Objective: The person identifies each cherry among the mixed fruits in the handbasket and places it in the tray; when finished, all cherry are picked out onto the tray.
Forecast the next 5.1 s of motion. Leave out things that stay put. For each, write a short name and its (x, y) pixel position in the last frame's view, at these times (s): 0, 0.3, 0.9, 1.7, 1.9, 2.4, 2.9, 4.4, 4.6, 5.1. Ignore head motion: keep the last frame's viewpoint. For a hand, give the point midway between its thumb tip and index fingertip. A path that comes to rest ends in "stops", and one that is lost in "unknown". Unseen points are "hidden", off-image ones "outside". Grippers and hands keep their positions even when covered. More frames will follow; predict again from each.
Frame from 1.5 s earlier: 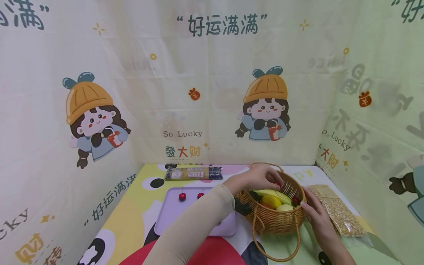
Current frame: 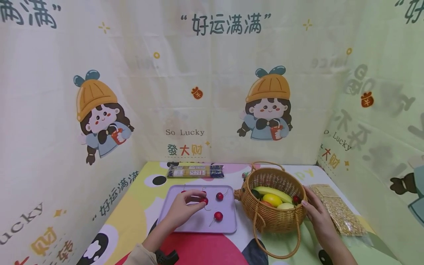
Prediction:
red cherry: (205, 201) (200, 207) (202, 214) stops
left hand: (206, 201) (201, 207) (203, 217) (203, 214) (208, 208) (256, 202) (284, 194) (299, 203) (298, 204) (295, 202)

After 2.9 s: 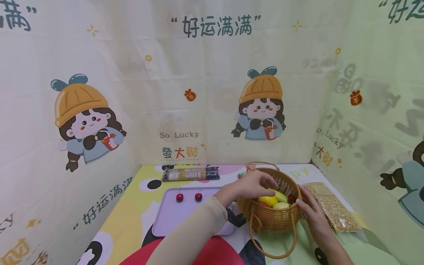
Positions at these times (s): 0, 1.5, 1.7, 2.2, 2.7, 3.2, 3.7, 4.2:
red cherry: (291, 199) hidden hidden hidden (281, 185) (277, 182) (260, 205) (207, 216)
left hand: (279, 194) (294, 202) (293, 203) (290, 201) (285, 190) (281, 188) (262, 209) (209, 219)

